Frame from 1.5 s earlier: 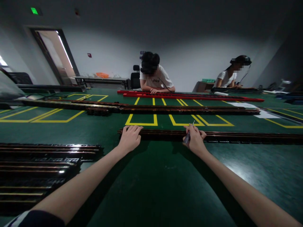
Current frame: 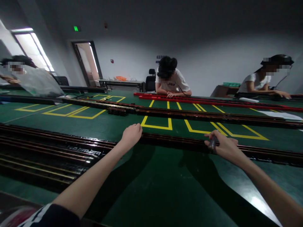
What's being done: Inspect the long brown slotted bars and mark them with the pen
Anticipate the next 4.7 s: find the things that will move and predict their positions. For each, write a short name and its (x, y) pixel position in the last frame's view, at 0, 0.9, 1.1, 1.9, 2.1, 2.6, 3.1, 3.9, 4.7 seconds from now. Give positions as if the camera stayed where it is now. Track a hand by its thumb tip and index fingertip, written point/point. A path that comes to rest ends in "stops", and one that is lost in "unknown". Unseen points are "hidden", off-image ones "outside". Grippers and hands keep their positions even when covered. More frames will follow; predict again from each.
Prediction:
long brown slotted bar: (232, 150) (222, 148) (219, 148) (221, 149) stops
silver-grey pen: (214, 143) (157, 117) (154, 120) (157, 122) (157, 121) (160, 122) (159, 122) (165, 123) (171, 124)
left hand: (140, 127)/(140, 131) (140, 129)/(140, 133) (140, 129)/(140, 134) (140, 129)/(141, 134) (140, 129)/(141, 135) (140, 130)/(141, 135) (141, 129)/(141, 135) (148, 133)/(147, 133) (149, 139)/(149, 135)
right hand: (207, 141)/(210, 139) (146, 121)/(148, 127) (146, 124)/(148, 127) (149, 124)/(151, 127) (150, 122)/(151, 127) (154, 121)/(153, 126) (153, 121)/(152, 126) (157, 122)/(159, 128) (164, 123)/(165, 129)

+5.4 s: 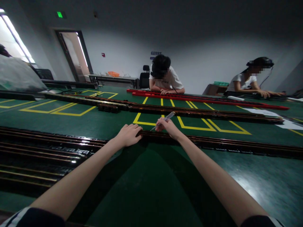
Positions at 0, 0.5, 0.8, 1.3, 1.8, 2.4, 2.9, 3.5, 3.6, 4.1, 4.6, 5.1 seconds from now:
long brown slotted bar: (216, 143) (213, 142) (212, 143) (211, 142) (211, 143) (210, 143) (210, 142) (207, 142) (206, 141) (199, 141) (205, 142) (207, 143)
left hand: (142, 135)/(143, 131) (136, 132)/(140, 129) (134, 133)/(138, 129) (138, 131)/(141, 128) (145, 134)/(140, 131) (144, 134)/(140, 131) (142, 133)/(143, 130) (139, 132)/(143, 129) (139, 132)/(143, 129) (139, 133)/(143, 129) (139, 132)/(142, 129) (137, 132)/(144, 128)
right hand: (156, 119)/(157, 125) (155, 120)/(156, 125) (157, 120)/(157, 125) (159, 119)/(160, 125) (160, 119)/(160, 125) (159, 119)/(160, 125) (157, 120)/(159, 125) (158, 120)/(159, 125) (157, 120)/(159, 125) (157, 120)/(159, 125) (160, 120)/(161, 125) (163, 120)/(163, 125)

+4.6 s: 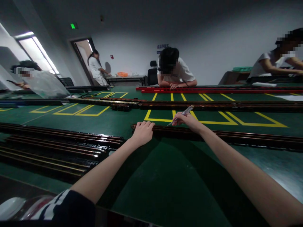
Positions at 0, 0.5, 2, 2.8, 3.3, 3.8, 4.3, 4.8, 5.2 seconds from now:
long brown slotted bar: (226, 137) (228, 138) (225, 137) (219, 137) stops
left hand: (151, 128)/(154, 125) (149, 128)/(156, 125) (157, 130)/(158, 126) (151, 128)/(157, 125) (150, 129)/(158, 125) (153, 129)/(157, 124) (160, 132)/(157, 126) stops

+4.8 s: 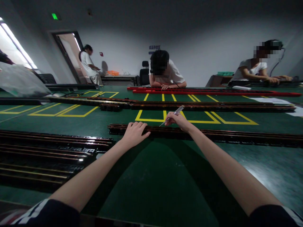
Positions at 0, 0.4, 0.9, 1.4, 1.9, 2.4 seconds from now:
silver-grey pen: (173, 115) (174, 115) (176, 114) (179, 114) stops
right hand: (166, 117)/(167, 120) (167, 116)/(167, 120) (168, 116)/(169, 119) (173, 115)/(174, 119) (174, 114)/(175, 119) (175, 114)/(177, 119)

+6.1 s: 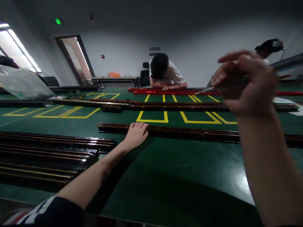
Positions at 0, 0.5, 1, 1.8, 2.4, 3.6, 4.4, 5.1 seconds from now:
silver-grey pen: hidden (183, 110) (174, 112) (172, 115) (174, 114) (173, 114) (175, 114) (178, 113)
left hand: (147, 130)/(149, 126) (146, 130)/(150, 126) (146, 130)/(153, 125) (145, 130)/(151, 125) (153, 131)/(151, 125) (158, 127)/(156, 125) (160, 132)/(157, 126) (162, 131)/(155, 126)

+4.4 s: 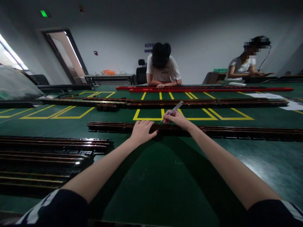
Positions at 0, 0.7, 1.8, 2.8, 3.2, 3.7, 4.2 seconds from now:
silver-grey pen: (172, 112) (174, 111) (177, 111) (176, 111) (175, 111) (177, 111) (178, 111)
left hand: (157, 130)/(154, 124) (159, 130)/(152, 125) (157, 129)/(152, 124) (152, 127)/(153, 124) (149, 126)/(153, 123) (152, 128)/(154, 123) (158, 129)/(154, 123)
right hand: (162, 116)/(164, 118) (165, 116)/(167, 118) (168, 115)/(169, 117) (166, 116)/(168, 118) (165, 117)/(166, 119) (167, 117)/(170, 118) (168, 115)/(171, 117)

